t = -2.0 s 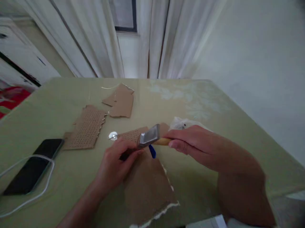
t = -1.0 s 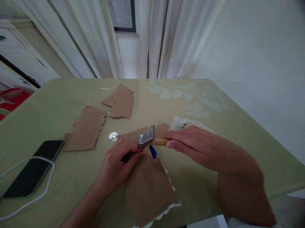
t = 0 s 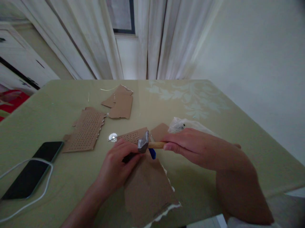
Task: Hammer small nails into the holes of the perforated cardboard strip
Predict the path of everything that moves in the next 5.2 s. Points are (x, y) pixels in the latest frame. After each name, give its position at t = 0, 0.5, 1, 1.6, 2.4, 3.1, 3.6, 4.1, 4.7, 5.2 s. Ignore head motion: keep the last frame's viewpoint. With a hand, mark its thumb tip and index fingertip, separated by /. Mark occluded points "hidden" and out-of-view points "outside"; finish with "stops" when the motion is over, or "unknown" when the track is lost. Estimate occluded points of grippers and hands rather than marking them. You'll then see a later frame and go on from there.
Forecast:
wooden-handled hammer: (151, 144) (155, 141) (158, 137) (156, 137) (155, 136) (155, 136) (155, 134) (148, 140) (165, 116) (212, 125)
long perforated cardboard strip: (147, 175) (147, 175) (144, 175) (144, 175) (144, 164) (145, 165) (145, 165) (145, 166) (144, 164) (141, 168)
left hand: (140, 152)/(140, 155) (140, 152)/(140, 155) (134, 149)/(132, 136) (129, 138)/(127, 144) (134, 138)/(135, 141) (136, 140)/(135, 141) (136, 140)/(136, 142) (136, 141)/(136, 142) (132, 137)/(135, 139) (131, 137)/(135, 138)
right hand: (162, 145)/(164, 152) (162, 144)/(164, 151) (168, 141)/(165, 146) (166, 140)/(163, 145) (165, 140)/(164, 144) (165, 140)/(163, 143) (162, 138)/(165, 146) (157, 141)/(162, 148) (169, 122)/(166, 130) (212, 134)/(192, 135)

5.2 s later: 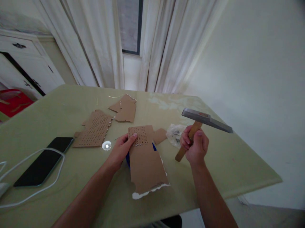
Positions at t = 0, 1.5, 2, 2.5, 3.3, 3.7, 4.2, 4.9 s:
wooden-handled hammer: (198, 124) (211, 133) (208, 133) (208, 135) (208, 136) (207, 135) (208, 136) (206, 133)
small metal nail: (117, 138) (138, 129) (148, 135) (149, 138) (149, 139) stops
left hand: (139, 133)/(140, 137) (135, 125)/(136, 128) (147, 135)/(149, 139) (148, 138)/(151, 142) stops
right hand: (198, 128)/(186, 132) (196, 136)/(190, 144) (193, 137)/(187, 147) stops

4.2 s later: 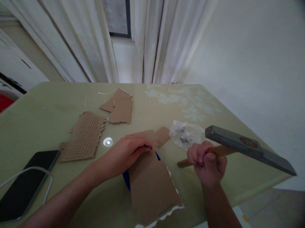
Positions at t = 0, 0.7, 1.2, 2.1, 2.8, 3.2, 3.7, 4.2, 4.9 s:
wooden-handled hammer: (232, 149) (228, 144) (180, 142) (161, 150) (170, 144) (164, 147) (159, 149) (146, 155) (188, 126)
left hand: (149, 147)/(152, 152) (149, 149)/(152, 153) (150, 149)/(154, 153) (149, 150)/(153, 154) (149, 171)/(153, 146) (149, 171)/(152, 147) (141, 177)/(150, 141) (139, 177)/(148, 142) (136, 154)/(140, 129)
right hand: (209, 153)/(201, 163) (207, 150)/(200, 160) (178, 155)/(190, 166) (168, 158)/(186, 170) (169, 154)/(184, 166) (166, 158)/(177, 168) (161, 158)/(171, 167) (151, 164)/(164, 170) (184, 135)/(187, 145)

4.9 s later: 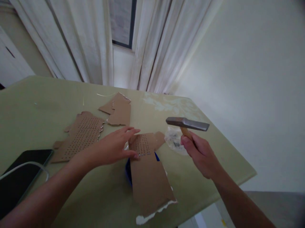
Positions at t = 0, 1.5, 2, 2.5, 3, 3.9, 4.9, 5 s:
wooden-handled hammer: (184, 129) (180, 148) stops
long perforated cardboard strip: (148, 173) (155, 167) stops
left hand: (137, 154)/(140, 132) (148, 133)/(147, 135) (148, 133)/(149, 135) stops
right hand: (181, 136)/(182, 146) (168, 147)/(169, 148) (169, 149)/(169, 148) (169, 149)/(168, 147) stops

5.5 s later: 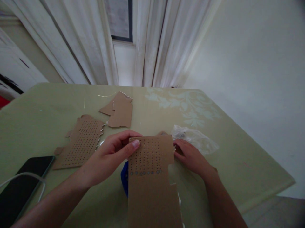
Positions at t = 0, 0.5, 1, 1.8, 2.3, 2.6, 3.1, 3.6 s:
long perforated cardboard strip: (151, 184) (153, 172) (161, 154) (150, 153) (149, 148) (152, 148) (156, 141) (154, 142)
small metal nail: (132, 174) (129, 162) (136, 129) (130, 143) (128, 139) (131, 138) (115, 130) (110, 135)
left hand: (142, 141)/(147, 142) (129, 134)/(134, 129) (128, 139)/(130, 134) (125, 138)/(126, 140) (119, 136)/(122, 136) (125, 138)/(128, 140) (116, 135)/(117, 134) (108, 138)/(111, 137)
right hand: (173, 151)/(172, 149) (166, 154)/(159, 142) (163, 120)/(157, 119) (151, 137)/(146, 128) (149, 136)/(148, 128) (148, 137)/(146, 132) (151, 128)/(152, 127) (150, 132)/(149, 128)

